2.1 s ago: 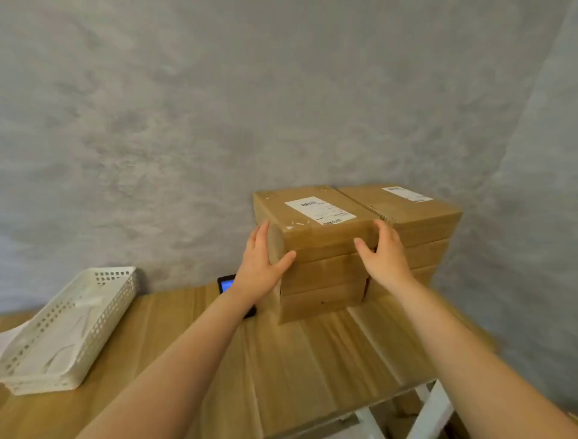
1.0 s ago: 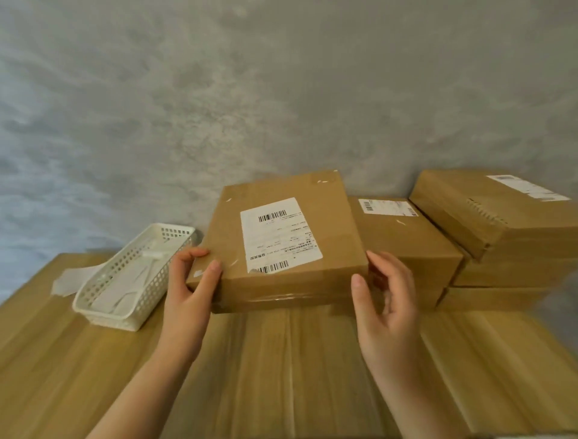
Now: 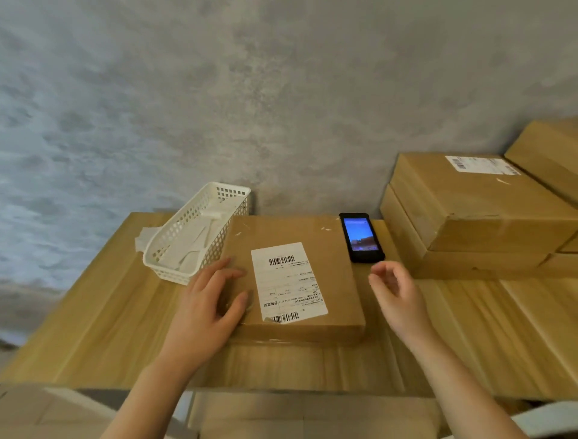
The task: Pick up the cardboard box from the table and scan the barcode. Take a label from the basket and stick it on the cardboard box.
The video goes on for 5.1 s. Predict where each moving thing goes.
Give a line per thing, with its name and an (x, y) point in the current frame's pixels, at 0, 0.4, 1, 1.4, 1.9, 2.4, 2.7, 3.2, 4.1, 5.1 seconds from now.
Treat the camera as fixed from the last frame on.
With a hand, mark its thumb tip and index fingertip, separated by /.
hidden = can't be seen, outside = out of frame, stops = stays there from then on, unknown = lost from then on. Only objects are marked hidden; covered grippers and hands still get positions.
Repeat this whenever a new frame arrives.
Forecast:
cardboard box with large shipping label: (291, 276) (286, 279) (286, 279) (286, 279) (286, 279) (286, 279) (286, 279) (283, 280) (275, 270) (275, 270)
black handheld barcode scanner: (361, 237) (357, 234) (381, 244) (349, 309) (341, 314) (387, 267) (373, 265) (365, 270) stops
white sticker label: hidden hidden hidden hidden hidden hidden hidden hidden (158, 238) (205, 277)
left hand: (246, 294)/(246, 274) (248, 288)/(249, 256) (250, 287)/(247, 259) (249, 287)/(247, 258) (249, 287)/(246, 257) (248, 287)/(246, 257) (247, 285)/(246, 257) (222, 274)/(231, 251) (139, 236)/(138, 228) (195, 248)/(190, 250)
right hand: (369, 277)/(369, 270) (340, 240)/(368, 231) (363, 259)/(388, 251) (333, 326)/(354, 304) (324, 331)/(349, 311) (373, 276)/(401, 271) (359, 274)/(390, 264) (326, 232)/(341, 209) (209, 253)/(202, 239) (208, 294)/(213, 302)

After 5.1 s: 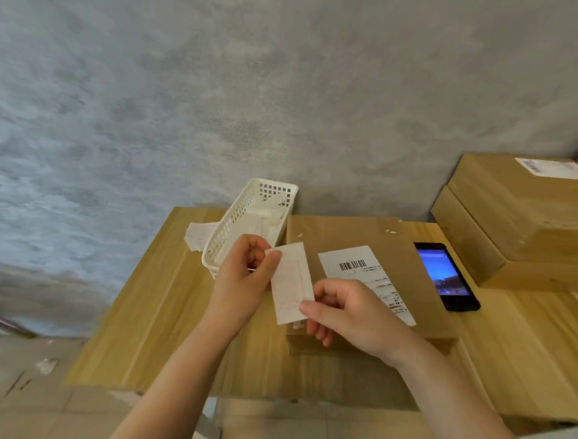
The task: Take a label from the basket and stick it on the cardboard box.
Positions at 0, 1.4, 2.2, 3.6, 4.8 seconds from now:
white sticker label: (291, 282) (369, 285) (337, 270) (311, 256) (363, 228)
label backing paper: hidden (344, 297) (298, 269) hidden hidden
left hand: (275, 250)/(269, 253) (346, 303)/(354, 287) (270, 266)/(277, 271) (278, 270)/(284, 268) (342, 228)/(338, 214)
right hand: (301, 303)/(302, 311) (364, 306)/(361, 307) (356, 271)/(353, 275) (333, 256)/(333, 258) (382, 225)/(391, 228)

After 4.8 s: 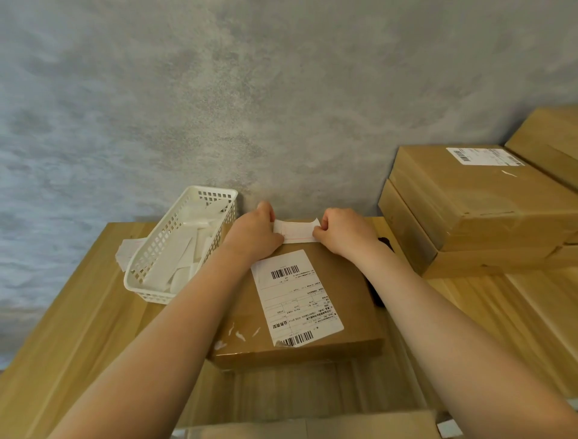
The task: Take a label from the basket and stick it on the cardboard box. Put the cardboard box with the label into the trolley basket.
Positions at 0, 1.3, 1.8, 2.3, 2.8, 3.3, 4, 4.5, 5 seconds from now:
cardboard box with large shipping label: (298, 291) (290, 294) (308, 310) outside outside outside outside outside outside
white sticker label: (297, 231) (297, 238) (313, 240) outside outside outside outside outside hidden
left hand: (276, 233)/(272, 219) (252, 315)/(236, 274) (268, 364)/(234, 304) outside unknown
right hand: (317, 226)/(328, 228) (336, 311)/(345, 266) (373, 345)/(371, 280) outside/(46, 359) outside outside outside outside outside

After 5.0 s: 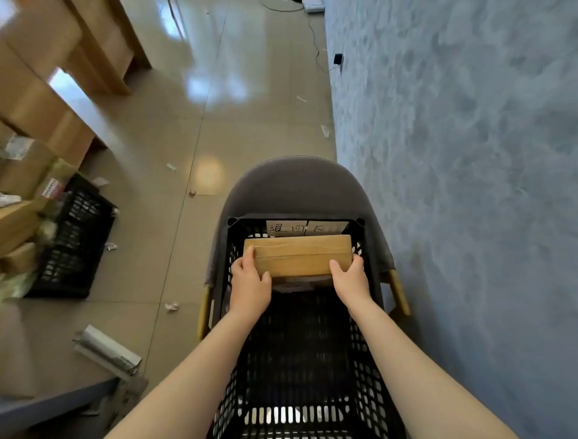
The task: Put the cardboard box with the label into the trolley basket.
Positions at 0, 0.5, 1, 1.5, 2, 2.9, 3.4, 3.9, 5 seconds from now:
cardboard box with large shipping label: (298, 259) (300, 242) (294, 248) (288, 273) (291, 255) (292, 258) (297, 274) (299, 317) outside
left hand: (267, 270)/(248, 243) (271, 254)/(259, 230) (268, 263)/(255, 234) (266, 292)/(269, 257) (266, 274)/(269, 239) (269, 279)/(272, 242) (265, 299)/(272, 252) (277, 323)/(287, 268) outside/(289, 400)
right hand: (333, 258)/(351, 252) (332, 248)/(350, 242) (326, 252)/(349, 236) (309, 309)/(326, 279) (323, 294)/(328, 259) (331, 297)/(339, 266) (324, 337)/(339, 302) (343, 345)/(366, 305) outside/(337, 401)

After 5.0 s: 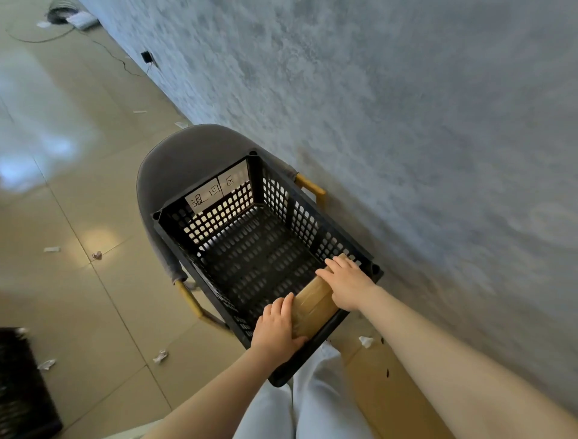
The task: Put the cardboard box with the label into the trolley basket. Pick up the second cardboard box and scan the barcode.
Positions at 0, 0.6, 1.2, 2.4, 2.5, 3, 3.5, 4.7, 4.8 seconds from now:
cardboard box with large shipping label: (316, 304) (329, 306) (408, 403) hidden hidden hidden hidden hidden hidden
left hand: (309, 333)/(290, 289) (310, 313)/(303, 277) outside unknown
right hand: (337, 284)/(317, 265) (358, 303)/(348, 268) outside unknown

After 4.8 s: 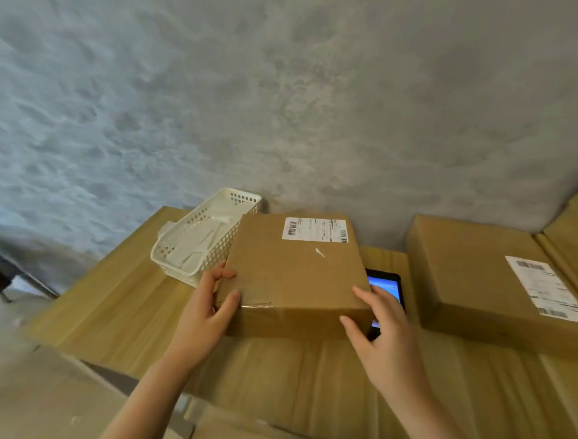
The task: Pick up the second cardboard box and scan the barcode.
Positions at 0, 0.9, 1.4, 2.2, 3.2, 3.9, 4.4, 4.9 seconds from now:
cardboard box with small shipping label: (296, 272) (291, 272) (288, 273) (314, 290) (285, 261) stops
black handheld barcode scanner: (385, 297) (383, 303) (389, 310) (367, 255) (331, 265) (326, 273) (322, 274) (388, 258)
left hand: (243, 291)/(238, 276) (249, 305)/(256, 262) (247, 303)/(255, 265) (291, 332)/(308, 294) (256, 296)/(263, 279) stops
right hand: (342, 320)/(351, 290) (368, 315)/(400, 302) (367, 322)/(402, 320) (342, 262)/(375, 265) (314, 263)/(342, 279) (307, 269)/(333, 284) (306, 266)/(327, 283) (367, 260)/(393, 274)

